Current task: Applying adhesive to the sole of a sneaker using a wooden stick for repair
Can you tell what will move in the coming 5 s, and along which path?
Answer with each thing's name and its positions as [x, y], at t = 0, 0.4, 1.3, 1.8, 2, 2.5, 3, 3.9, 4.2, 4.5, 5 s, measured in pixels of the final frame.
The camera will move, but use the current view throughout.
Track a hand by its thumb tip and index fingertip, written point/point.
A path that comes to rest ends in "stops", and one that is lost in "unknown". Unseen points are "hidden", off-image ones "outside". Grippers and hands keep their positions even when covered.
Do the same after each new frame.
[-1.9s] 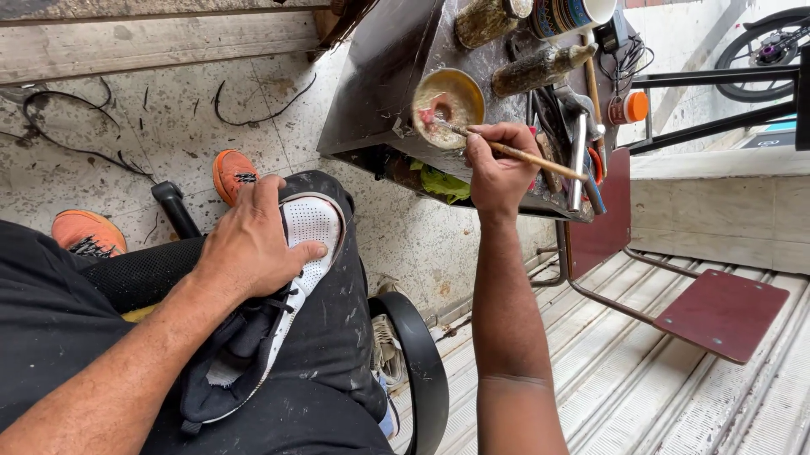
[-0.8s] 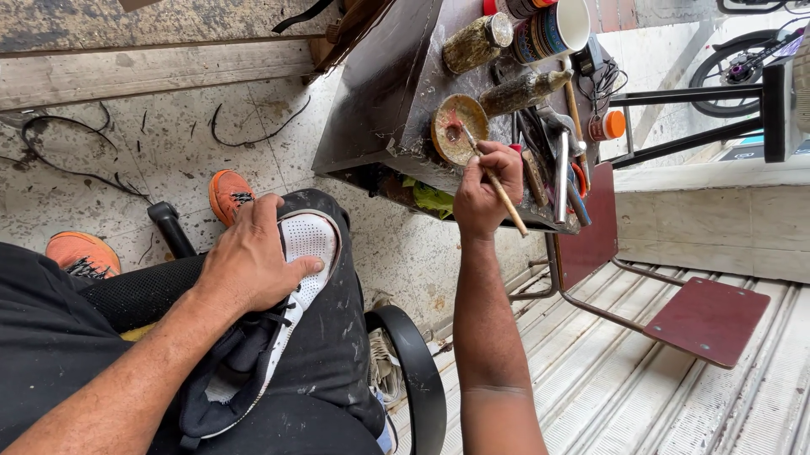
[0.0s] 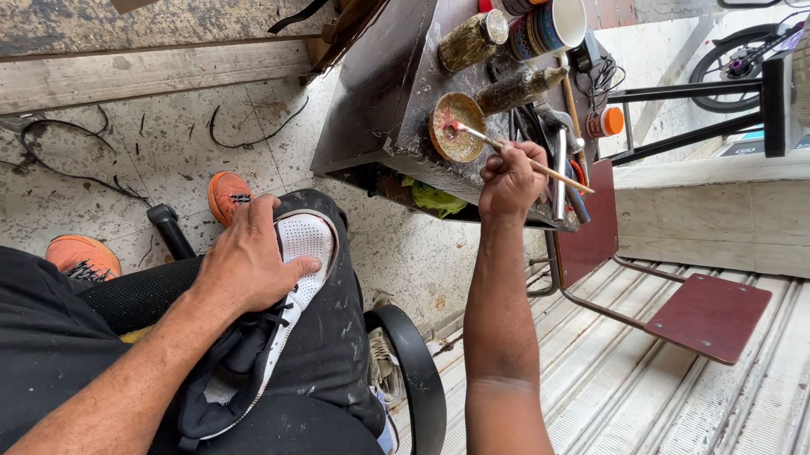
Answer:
white and black sneaker: [256, 325] [268, 321] [270, 322] [267, 323] [266, 322] [268, 323] [273, 324] [275, 326] [274, 327] [272, 325] [235, 318]
thin wooden glue brush: [523, 158] [482, 261] [397, 276] [400, 299] [402, 298] [394, 302] [407, 292] [384, 287] [379, 283] [383, 303] [325, 276]
left hand: [314, 258]/[274, 202] [313, 265]/[279, 212] [319, 262]/[279, 210] [320, 263]/[278, 213] [320, 262]/[278, 214] [321, 262]/[279, 212] [321, 265]/[281, 210] [321, 263]/[283, 210] [321, 265]/[283, 210] [320, 264]/[282, 209] [282, 267]/[251, 207]
right hand: [505, 147]/[517, 150] [456, 259]/[480, 251] [349, 269]/[355, 277] [359, 279]/[369, 285] [361, 278]/[369, 288] [351, 288]/[359, 295] [367, 283]/[370, 291] [352, 289]/[350, 299] [347, 291]/[344, 300] [350, 292]/[345, 301] [367, 293]/[355, 268]

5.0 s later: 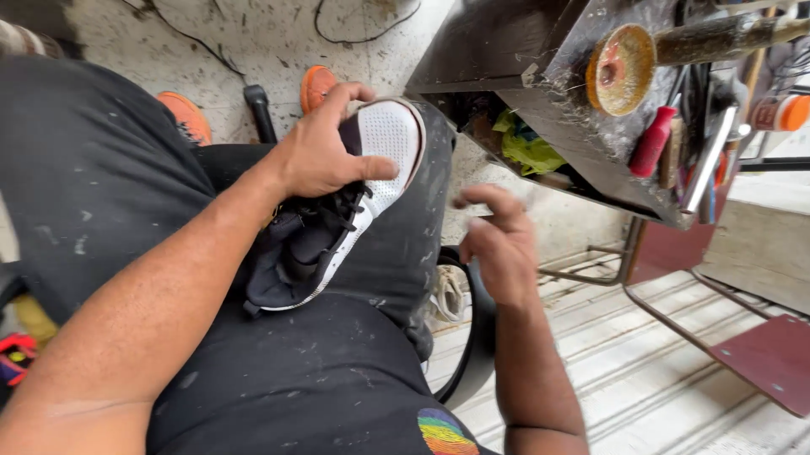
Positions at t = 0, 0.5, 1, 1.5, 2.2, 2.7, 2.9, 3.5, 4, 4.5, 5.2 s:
white and black sneaker: [335, 212] [292, 210] [297, 223] [314, 238] [341, 256] [346, 269] [344, 272] [324, 255] [289, 271] [275, 256] [296, 251]
thin wooden glue brush: [444, 195] [391, 152] [395, 154] [422, 156] [459, 142] [469, 143] [469, 145] [573, 357] [483, 411] [411, 150] [380, 107]
left hand: [394, 173]/[372, 102] [315, 154]/[300, 65] [315, 163]/[302, 80] [370, 183]/[336, 99] [409, 202]/[381, 114] [427, 209]/[407, 138] [428, 213]/[407, 141] [399, 216]/[373, 143] [352, 223]/[362, 165] [318, 187]/[315, 136] [358, 187]/[335, 128]
right hand: [469, 225]/[465, 196] [360, 155]/[340, 128] [373, 153]/[346, 154] [400, 155]/[385, 188] [432, 144]/[416, 179] [438, 154]/[436, 180] [438, 156]/[440, 180] [519, 355]/[485, 347] [432, 432]/[442, 389] [380, 154]/[343, 139] [360, 134]/[373, 156]

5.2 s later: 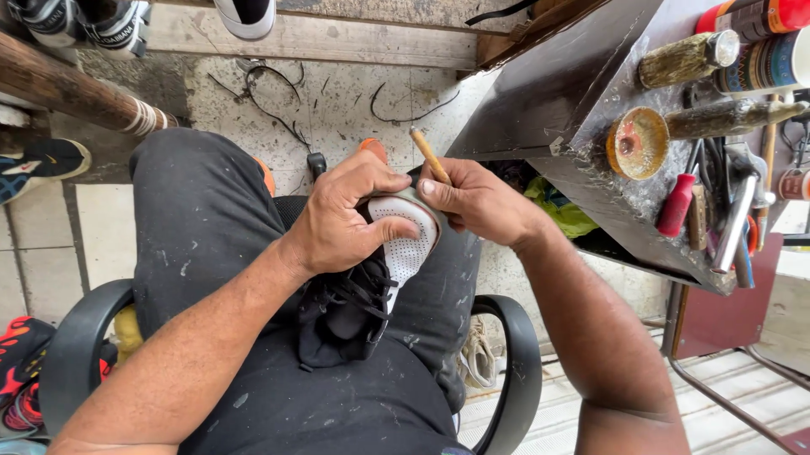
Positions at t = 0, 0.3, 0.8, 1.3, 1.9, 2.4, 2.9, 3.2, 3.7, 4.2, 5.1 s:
white and black sneaker: [362, 278] [365, 285] [358, 274] [345, 262] [324, 258] [377, 281] [380, 292] [372, 291] [371, 301] [353, 327] [291, 356]
thin wooden glue brush: [437, 168] [434, 180] [444, 201] [421, 210] [396, 210] [475, 200] [496, 238] [483, 243] [483, 252] [484, 277] [422, 299]
left hand: [418, 226]/[404, 180] [427, 227]/[418, 192] [395, 214]/[387, 178] [365, 195]/[354, 157] [331, 184]/[319, 151] [431, 259]/[409, 179] [477, 292]/[457, 237] [471, 299]/[454, 250] [440, 290]/[429, 245] [420, 317]/[404, 269] [360, 312]/[366, 264]
right hand: [420, 188]/[427, 206] [415, 196]/[422, 213] [426, 201]/[402, 200] [402, 201]/[378, 176] [364, 195]/[345, 171] [455, 199]/[438, 221] [474, 252]/[470, 270] [462, 264]/[476, 279] [457, 263]/[436, 262] [455, 268]/[424, 279] [395, 296]/[385, 298]

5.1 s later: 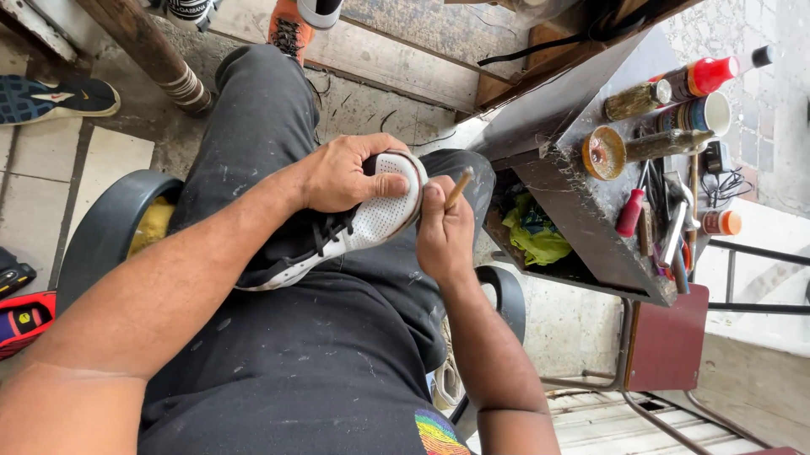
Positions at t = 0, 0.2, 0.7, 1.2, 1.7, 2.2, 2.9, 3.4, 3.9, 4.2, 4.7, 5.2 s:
white and black sneaker: [337, 227] [337, 226] [345, 265] [344, 252] [348, 206] [345, 227] [327, 204] [321, 212] [330, 223] [329, 223] [334, 234] [342, 242]
thin wooden glue brush: [453, 196] [457, 183] [444, 283] [434, 341] [557, 263] [448, 235] [473, 215] [434, 196] [475, 160] [445, 182] [449, 199] [467, 169]
left hand: [412, 182]/[415, 157] [407, 192]/[409, 161] [399, 284]/[418, 232] [393, 257]/[412, 214] [421, 138]/[417, 119] [422, 148]/[406, 150] [342, 140]/[356, 82] [362, 191]/[341, 61] [371, 215]/[363, 88] [370, 186]/[357, 85] [387, 203]/[366, 97] [410, 222]/[397, 113]
right hand: [435, 185]/[419, 200] [441, 180]/[417, 183] [422, 314]/[405, 218] [407, 295]/[396, 287] [520, 242]/[478, 211] [420, 251]/[432, 151] [412, 222]/[442, 167] [370, 196]/[412, 143] [452, 127]/[441, 127] [418, 169]/[394, 147] [417, 181]/[418, 136] [438, 154]/[413, 132]

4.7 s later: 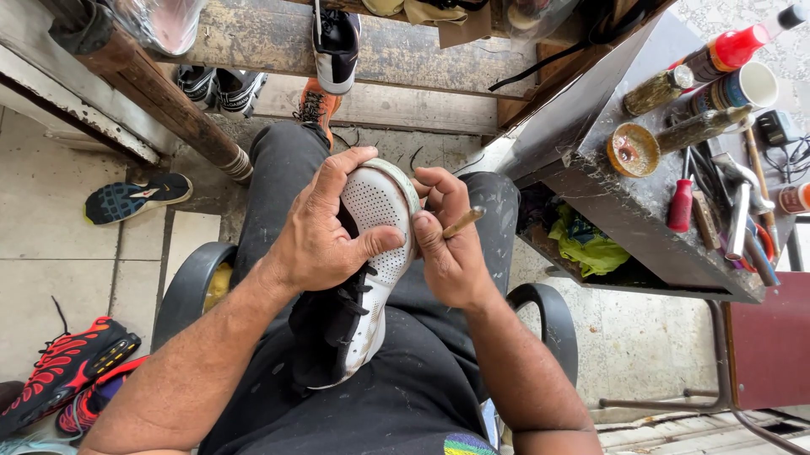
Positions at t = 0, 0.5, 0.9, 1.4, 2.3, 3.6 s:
white and black sneaker: [357, 274] [366, 281] [355, 245] [315, 203] [298, 206] [281, 225]
thin wooden glue brush: [456, 227] [471, 197] [472, 209] [433, 252] [467, 235] [401, 248]
left hand: [399, 240]/[368, 153] [421, 254]/[393, 162] [387, 281]/[337, 134] [312, 195]/[289, 153] [321, 209]/[349, 182] [350, 266]/[355, 199]
right hand: [422, 217]/[419, 177] [441, 188]/[417, 173] [452, 196]/[425, 168] [410, 248]/[402, 226] [441, 232]/[427, 207] [367, 259]/[392, 204]

